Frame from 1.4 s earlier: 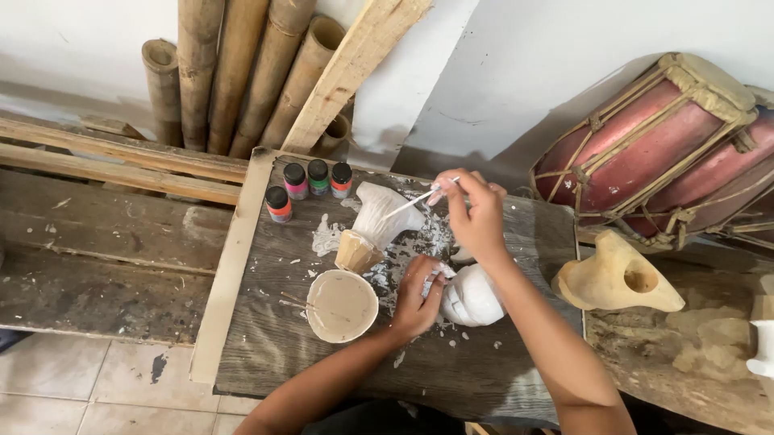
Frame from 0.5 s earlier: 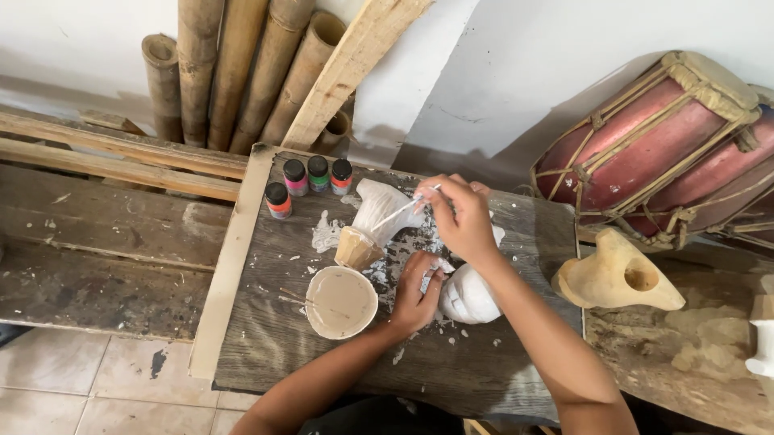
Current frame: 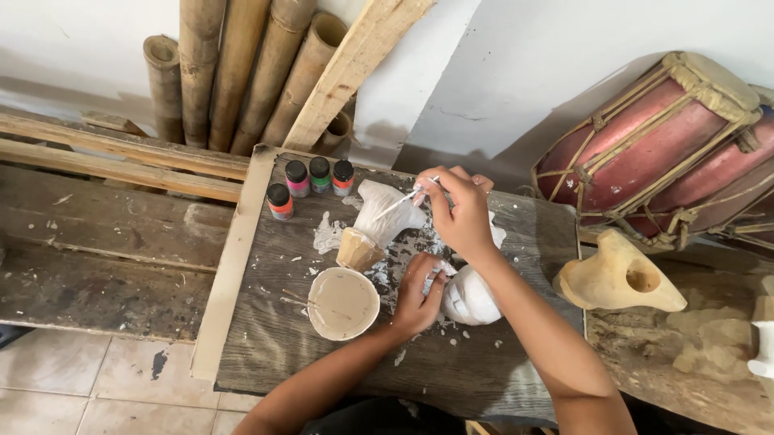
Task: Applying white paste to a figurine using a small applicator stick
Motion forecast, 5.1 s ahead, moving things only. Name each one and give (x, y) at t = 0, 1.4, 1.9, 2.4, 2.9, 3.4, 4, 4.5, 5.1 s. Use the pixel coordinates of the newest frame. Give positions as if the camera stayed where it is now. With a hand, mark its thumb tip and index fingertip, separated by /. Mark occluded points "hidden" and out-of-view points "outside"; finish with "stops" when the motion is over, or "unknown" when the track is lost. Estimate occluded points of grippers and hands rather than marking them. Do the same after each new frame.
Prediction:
thin white applicator stick: (404, 199) (429, 178) (421, 188) (432, 181) (421, 192) (419, 203) (436, 189) (420, 204) (424, 205)
right hand: (428, 180)/(419, 189) (454, 153)/(442, 167) (444, 163)/(435, 173) (455, 159)/(443, 168) (447, 170)/(436, 180) (444, 177)/(434, 185) (467, 165)/(454, 173) (438, 188)/(428, 194) (448, 186)/(436, 191)

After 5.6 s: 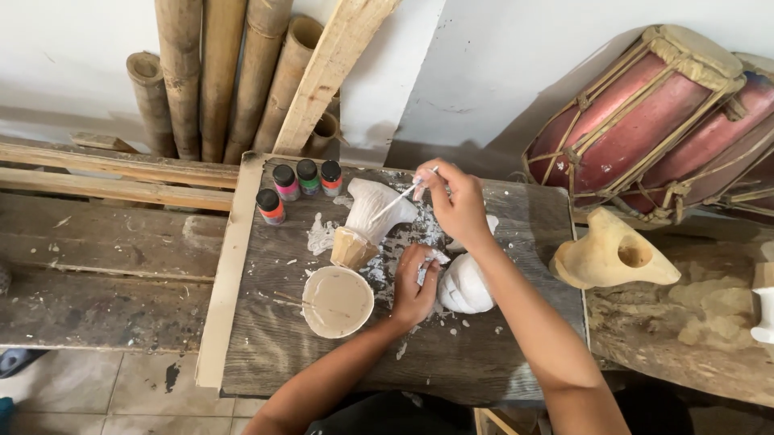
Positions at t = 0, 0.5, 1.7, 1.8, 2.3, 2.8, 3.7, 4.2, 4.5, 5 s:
thin white applicator stick: (404, 195) (415, 169) (513, 231) (518, 247) (528, 269) (530, 275) (536, 273) stops
left hand: (435, 261)/(437, 261) (433, 261)/(435, 261) (429, 259)/(432, 263) (428, 261)/(431, 260) (418, 255)/(422, 252) (421, 257)/(423, 254) (424, 260)/(426, 258) stops
right hand: (420, 171)/(412, 180) (438, 141)/(427, 154) (551, 231)/(546, 230) (557, 253)/(547, 248) (558, 278)/(552, 272) (559, 277)/(551, 275) (562, 275)/(555, 274) (559, 277)/(552, 274) (561, 276)/(551, 286) (562, 276)/(551, 287)

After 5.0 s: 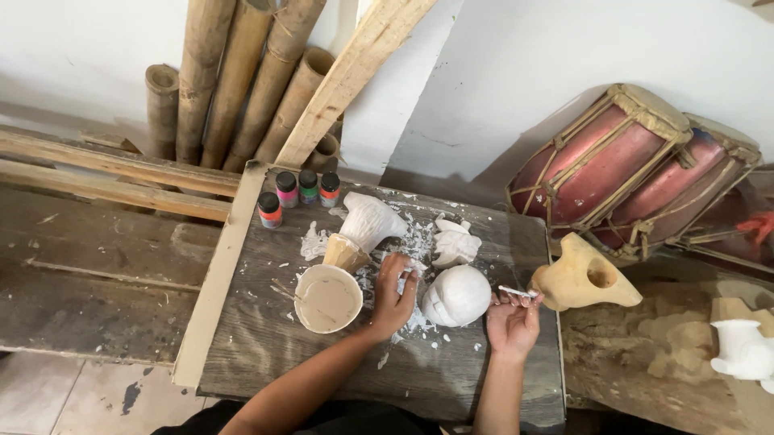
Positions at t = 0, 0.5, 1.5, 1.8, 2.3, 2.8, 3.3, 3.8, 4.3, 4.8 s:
thin white applicator stick: (516, 291) (517, 291) (518, 289) (518, 290) (516, 289) (497, 271) (466, 238) (426, 222) (411, 222) (408, 222)
right hand: (540, 296)/(530, 306) (540, 297)/(535, 301) (542, 296)/(528, 307) (542, 298)/(530, 309) (543, 296)/(529, 306) (548, 277)/(539, 279) (507, 238)/(495, 238) (454, 221)/(443, 217) (434, 221)/(422, 218) (432, 218)/(421, 216)

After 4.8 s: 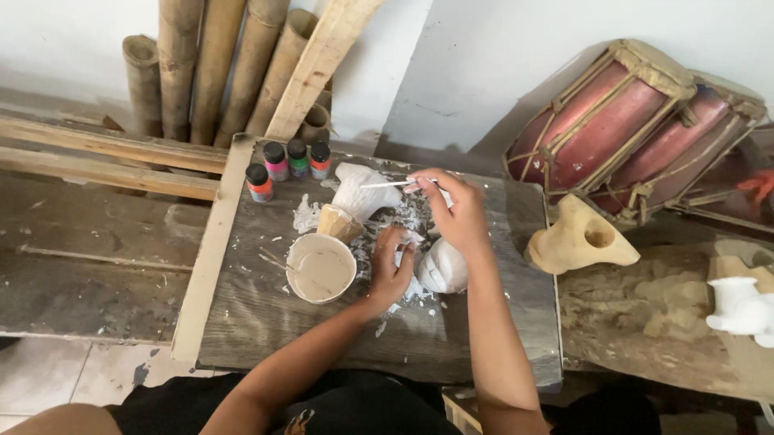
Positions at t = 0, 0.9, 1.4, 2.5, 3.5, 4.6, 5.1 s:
thin white applicator stick: (397, 184) (402, 177) (396, 178) (407, 161) (408, 164) (410, 184) (403, 190)
left hand: (409, 242)/(410, 240) (406, 243)/(409, 241) (410, 244)/(412, 242) (425, 260)/(429, 252) (263, 164)/(271, 158) (333, 199)/(325, 185) (334, 201)/(324, 186)
right hand: (422, 178)/(411, 177) (422, 174)/(411, 172) (418, 169)/(409, 167) (432, 145)/(420, 151) (438, 146)/(426, 154) (438, 187)/(431, 185) (435, 177)/(424, 181)

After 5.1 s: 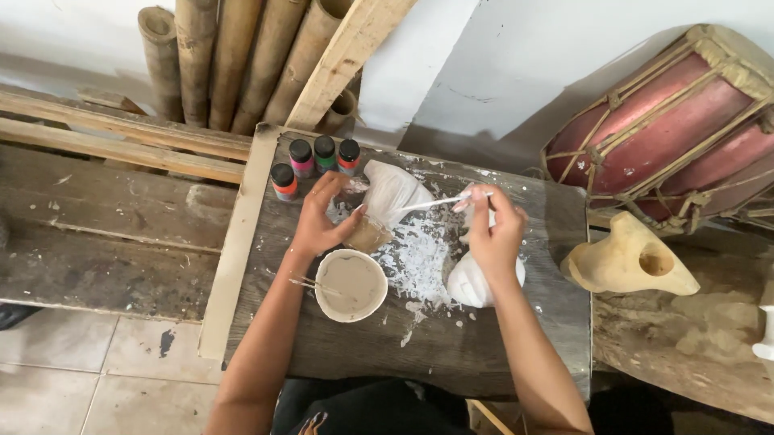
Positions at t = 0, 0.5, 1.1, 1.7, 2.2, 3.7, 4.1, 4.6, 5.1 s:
thin white applicator stick: (440, 202) (471, 200) (653, 229) (557, 248) (540, 246) (514, 231) (518, 232) (518, 229) (513, 230)
left hand: (364, 208)/(354, 191) (364, 208)/(354, 190) (358, 203)/(352, 189) (357, 196)/(352, 186) (346, 193)/(348, 191) (352, 213)/(341, 202) stops
right hand: (477, 190)/(464, 194) (516, 195)/(500, 195) (628, 233)/(635, 221) (614, 263)/(597, 262) (597, 263)/(587, 265) (561, 246)/(548, 240) (558, 242)/(546, 236) (558, 238)/(542, 232) (554, 238)/(539, 233)

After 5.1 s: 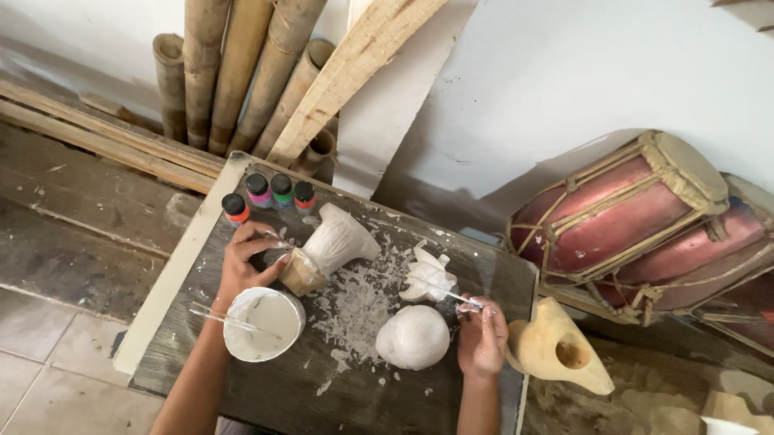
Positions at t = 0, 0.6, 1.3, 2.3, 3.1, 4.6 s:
thin white applicator stick: (452, 295) (450, 291) (466, 299) (466, 316) (464, 323) (381, 332)
white-coated torso figurine with wooden base: (329, 248) (329, 248) (330, 244) (344, 239) (371, 245) (352, 297)
left hand: (289, 255)/(284, 245) (291, 255)/(280, 245) (310, 276)/(277, 261) (356, 281)/(318, 227) (359, 290)/(352, 274) (334, 377)/(313, 345)
right hand: (490, 311)/(476, 303) (485, 304)/(477, 299) (499, 312)/(490, 308) (515, 346)/(502, 339) (527, 361)/(509, 344) (415, 331)/(401, 336)

